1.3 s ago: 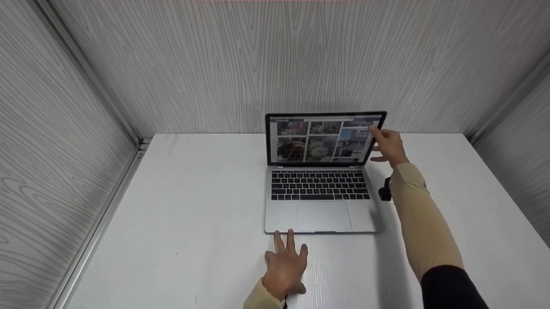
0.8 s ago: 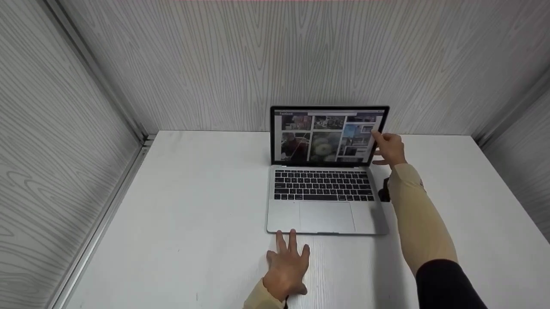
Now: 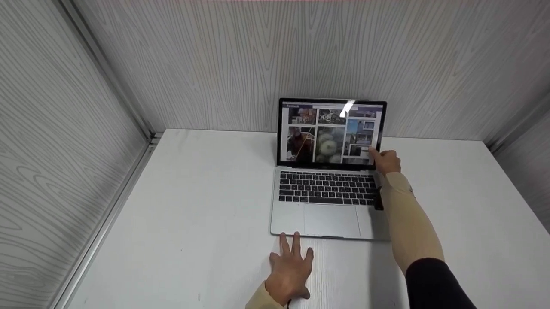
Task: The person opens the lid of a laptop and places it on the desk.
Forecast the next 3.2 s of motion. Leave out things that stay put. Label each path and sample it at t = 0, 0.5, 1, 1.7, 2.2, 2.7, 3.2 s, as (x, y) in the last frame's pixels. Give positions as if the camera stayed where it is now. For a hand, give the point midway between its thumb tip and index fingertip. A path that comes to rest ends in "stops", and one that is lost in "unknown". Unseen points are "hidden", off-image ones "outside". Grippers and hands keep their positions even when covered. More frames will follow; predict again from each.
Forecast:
right hand: (369, 152) (371, 157) (371, 178) (371, 194) (372, 208) (365, 210) (365, 212)

